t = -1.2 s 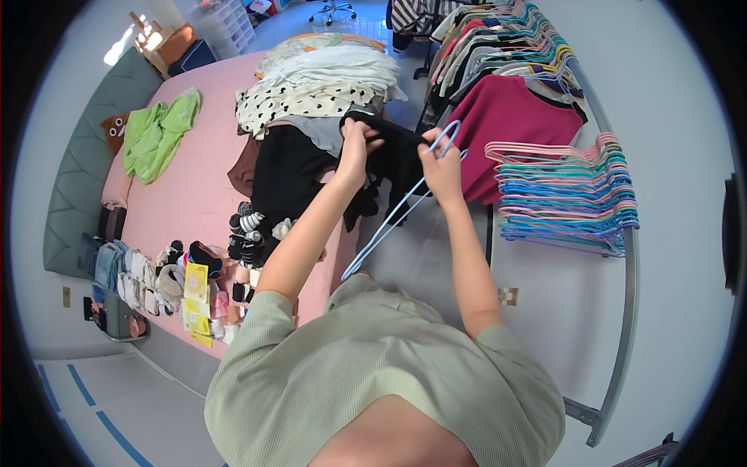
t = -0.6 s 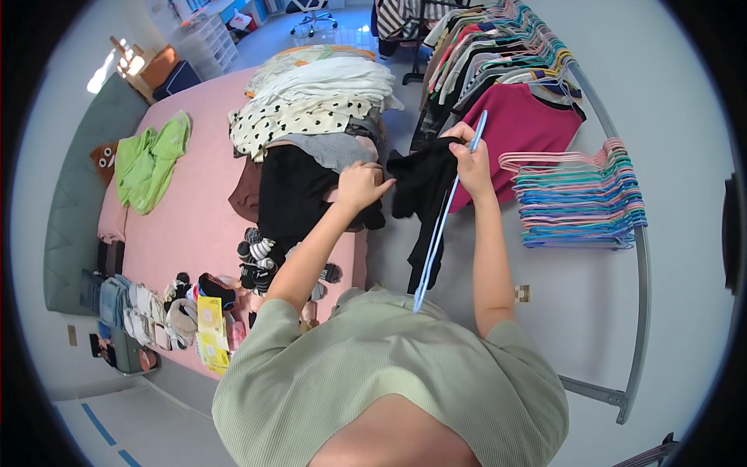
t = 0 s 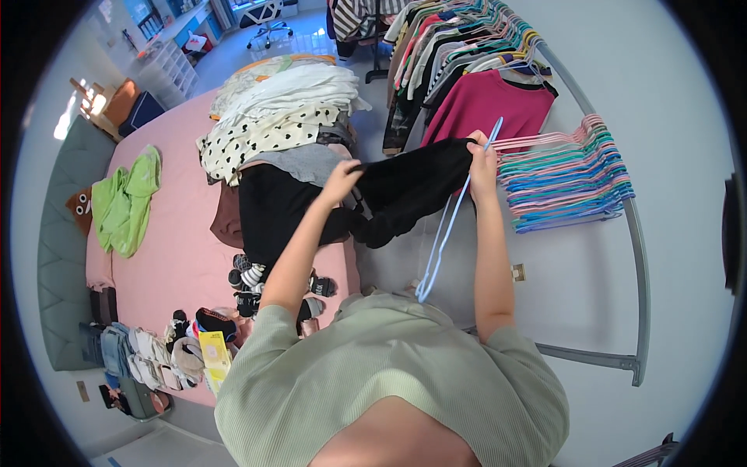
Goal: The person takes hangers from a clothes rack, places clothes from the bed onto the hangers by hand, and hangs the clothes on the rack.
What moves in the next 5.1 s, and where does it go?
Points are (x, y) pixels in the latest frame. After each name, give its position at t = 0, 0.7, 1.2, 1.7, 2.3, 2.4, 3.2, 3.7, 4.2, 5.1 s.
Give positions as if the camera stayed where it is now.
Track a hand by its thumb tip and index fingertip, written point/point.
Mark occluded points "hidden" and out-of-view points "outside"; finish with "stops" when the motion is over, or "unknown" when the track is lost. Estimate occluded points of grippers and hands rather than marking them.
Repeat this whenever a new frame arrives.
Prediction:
black top: (409, 187) (390, 177) (379, 182) (389, 179) (395, 179) (393, 177) (395, 186) (385, 184) (385, 218) (420, 154)
light blue plastic hanger: (456, 210) (456, 151) (447, 104) (421, 117) (413, 129) (415, 131) (394, 128) (391, 128) (398, 129) (442, 91)
left hand: (367, 171)/(368, 168) (394, 132)/(376, 142) (396, 131)/(381, 137) (371, 135)/(357, 141) (327, 133)/(323, 132) (327, 135)/(322, 134) (335, 159)/(325, 152) (326, 132)/(318, 122) (385, 155)/(386, 154) (398, 109)/(398, 105)
right hand: (471, 145)/(470, 151) (489, 125)/(475, 133) (486, 84)/(476, 105) (448, 100)/(447, 118) (436, 114)/(442, 130) (429, 116)/(435, 130) (407, 108)/(397, 109) (430, 137)/(415, 141) (391, 141)/(384, 131) (433, 96)/(420, 89)

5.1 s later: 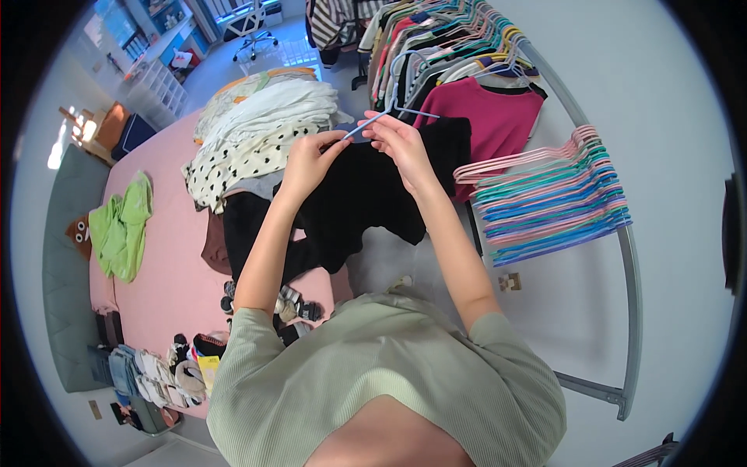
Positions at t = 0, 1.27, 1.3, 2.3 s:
black top: (371, 193) (462, 121) (463, 120) (509, 114)
light blue plastic hanger: (385, 119) (512, 71) stops
left hand: (343, 144)/(344, 138) (485, 88)/(486, 91) (486, 87)/(488, 89) (488, 105)/(497, 92)
right hand: (377, 125)/(365, 116) (509, 66)/(505, 67) (510, 65)/(506, 67) (486, 99)/(502, 88)

